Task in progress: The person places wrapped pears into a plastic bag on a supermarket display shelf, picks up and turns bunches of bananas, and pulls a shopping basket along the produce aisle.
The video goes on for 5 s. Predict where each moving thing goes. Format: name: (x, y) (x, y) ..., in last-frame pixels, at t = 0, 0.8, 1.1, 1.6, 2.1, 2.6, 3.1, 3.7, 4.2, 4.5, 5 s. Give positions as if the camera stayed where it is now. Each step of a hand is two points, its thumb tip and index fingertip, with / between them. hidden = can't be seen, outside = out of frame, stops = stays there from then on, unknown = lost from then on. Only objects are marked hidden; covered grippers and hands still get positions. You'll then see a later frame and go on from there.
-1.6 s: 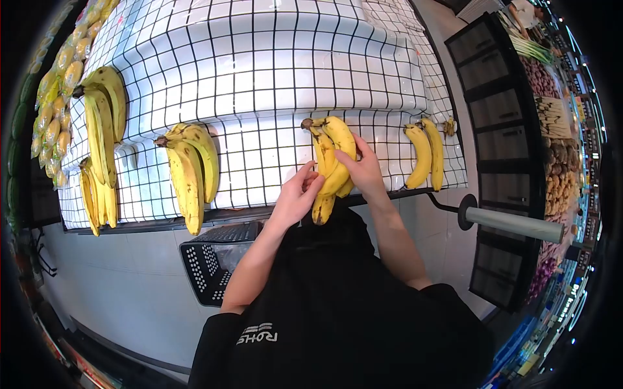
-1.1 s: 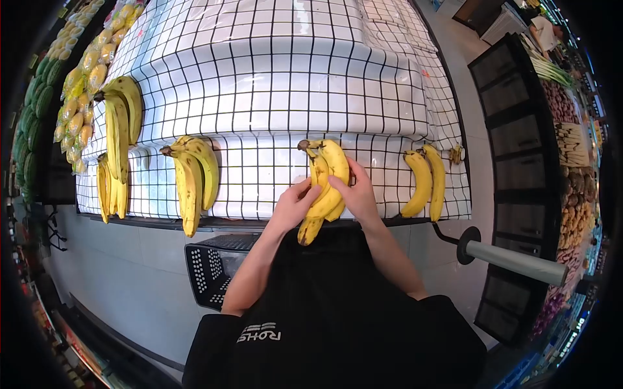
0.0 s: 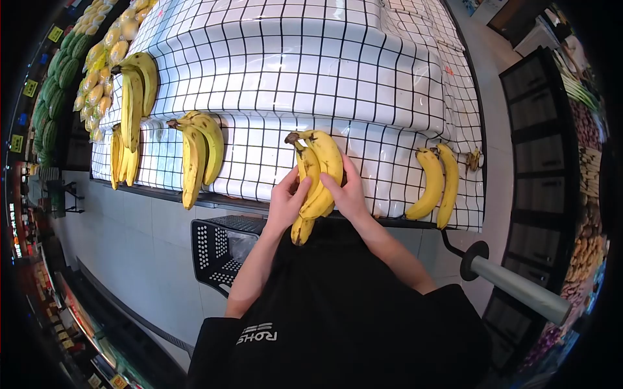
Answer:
ripe curved yellow banana bunch: (317, 177) (311, 180) (313, 181) (313, 180) (310, 180) (311, 180) (311, 179) (312, 180) (310, 183) (324, 173) (399, 97)
left hand: (309, 180)/(308, 165) (304, 182)/(303, 166) (308, 186)/(303, 165) (307, 187)/(305, 164) (306, 185)/(307, 165) (304, 184)/(307, 167) (304, 184)/(307, 169) (298, 179)/(304, 166) (294, 181)/(299, 167) (307, 169)/(311, 151) (391, 88)/(393, 88)
right hand: (322, 175)/(331, 148) (318, 179)/(328, 149) (319, 181)/(324, 149) (319, 178)/(324, 151) (319, 174)/(325, 150) (320, 173)/(322, 152) (320, 174)/(323, 149) (321, 173)/(324, 148) (316, 175)/(320, 156) (329, 170)/(340, 141) (408, 90)/(418, 76)

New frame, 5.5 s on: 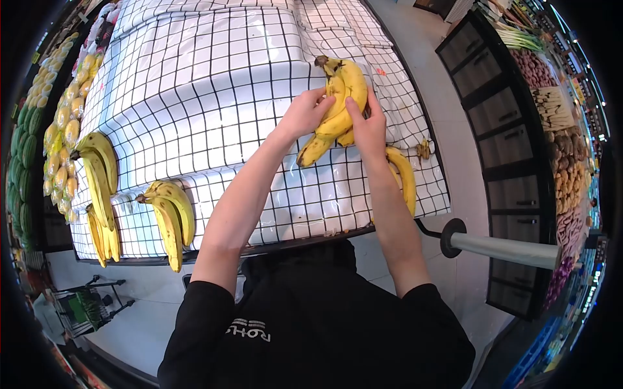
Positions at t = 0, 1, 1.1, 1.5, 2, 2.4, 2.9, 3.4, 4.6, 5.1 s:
spotted yellow-green banana bunch: (172, 220) (172, 220) (172, 220) (172, 220) (173, 221) (185, 227) (214, 257) (226, 259) (228, 252) (233, 240)
left hand: (332, 98)/(332, 98) (215, 230)/(215, 212) (180, 245)/(178, 229) (153, 224)/(144, 212) (159, 217)/(153, 200) (155, 224)/(158, 205) (180, 245)/(200, 233) (193, 257)/(214, 246) (190, 238)/(203, 221) (200, 222)/(214, 206)
right hand: (347, 99)/(363, 86) (337, 187)/(334, 175) (299, 209)/(296, 204) (219, 233)/(220, 215) (166, 230)/(184, 198) (175, 220)/(192, 199) (214, 233)/(220, 220) (225, 239)/(229, 233) (221, 247)/(226, 213) (226, 238)/(233, 203)

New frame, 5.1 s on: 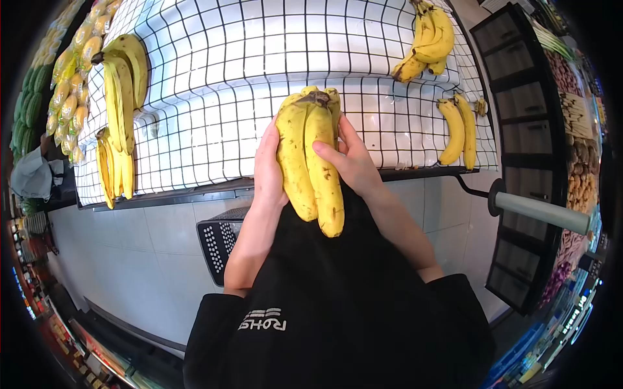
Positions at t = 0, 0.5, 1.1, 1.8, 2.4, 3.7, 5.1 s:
spotted yellow-green banana bunch: (311, 156) (325, 136) (319, 131) (314, 132) (312, 132) (320, 126) (317, 126)
black shopping basket with orange handle: (222, 247) (222, 247) (222, 247) (222, 247) (222, 247) (222, 247) (226, 286)
left hand: (272, 129)/(289, 114) (295, 104)/(315, 102) (289, 107)/(306, 101) (284, 105)/(296, 95) (272, 120)/(278, 108) (281, 131)/(281, 120) (278, 270)/(268, 269)
right hand: (317, 145)/(323, 108) (335, 120)/(342, 102) (325, 117)/(343, 96) (314, 122)/(344, 96) (324, 139)/(339, 110) (332, 136)/(347, 107) (270, 280)/(265, 276)

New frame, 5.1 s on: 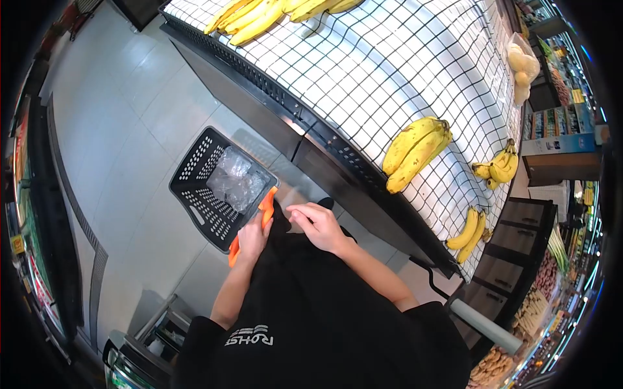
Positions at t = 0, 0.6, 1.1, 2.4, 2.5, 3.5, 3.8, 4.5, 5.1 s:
large long greenish banana bunch: (319, 6) (319, 6) (319, 6) (319, 6) (319, 6) outside outside (318, 13) (304, 21)
black shopping basket with orange handle: (224, 190) (187, 174) (174, 156) (174, 83) stops
left hand: (272, 220)/(263, 212) (232, 192)/(227, 183) (208, 170)/(204, 164) outside outside outside outside outside (297, 1)/(319, 14)
right hand: (295, 214)/(289, 209) (246, 210)/(244, 204) (226, 184)/(225, 179) (314, 36)/(315, 36) (333, 22)/(337, 22) outside outside outside (330, 12)/(347, 20)

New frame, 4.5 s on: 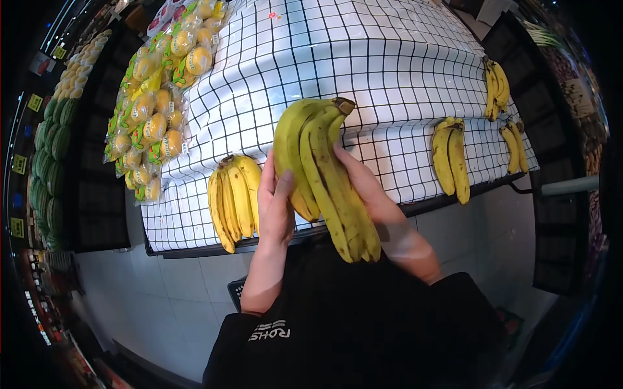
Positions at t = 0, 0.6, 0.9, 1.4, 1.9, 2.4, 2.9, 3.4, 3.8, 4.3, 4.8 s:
large long greenish banana bunch: (321, 172) (315, 187) (308, 184) (303, 181) (337, 176) (366, 113) (368, 88) (363, 88) (364, 92) stops
left hand: (290, 170)/(282, 141) (287, 178)/(312, 164) (280, 177)/(304, 162) (274, 176)/(296, 156) (322, 168)/(312, 150) (357, 96)/(349, 85) (358, 80)/(342, 66) (351, 81)/(336, 68) (350, 92)/(342, 83) (266, 210)/(260, 184) (217, 203)/(212, 190)
right hand: (336, 144)/(312, 137) (342, 173)/(343, 147) (328, 177)/(350, 141) (325, 182)/(342, 140) (354, 156)/(339, 149) (386, 93)/(376, 86) (380, 78)/(385, 63) (373, 77)/(379, 64) (382, 84)/(383, 75) (434, 155)/(422, 141) (252, 193)/(258, 181)

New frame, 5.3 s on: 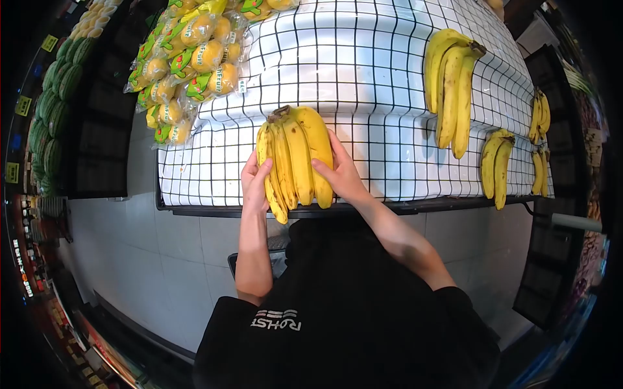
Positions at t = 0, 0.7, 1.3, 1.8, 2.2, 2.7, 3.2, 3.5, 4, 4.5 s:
fan-shaped yellow banana bunch: (294, 159) (359, 170) (388, 168) (394, 166) (380, 165) (364, 160) (359, 159) stops
left hand: (272, 159)/(270, 142) (335, 161)/(339, 148) (366, 161)/(356, 135) (374, 159)/(361, 131) (362, 155)/(363, 142) (348, 154)/(341, 137) (344, 151)/(332, 134) (347, 152)/(332, 135) (340, 152)/(325, 135) (338, 157)/(324, 138)
right hand: (313, 159)/(320, 129) (383, 163)/(380, 146) (417, 169)/(420, 141) (423, 168)/(426, 137) (406, 159)/(399, 144) (384, 157)/(384, 141) (376, 158)/(386, 141) (373, 160)/(391, 144) (384, 163)/(391, 148) (383, 172)/(392, 153)

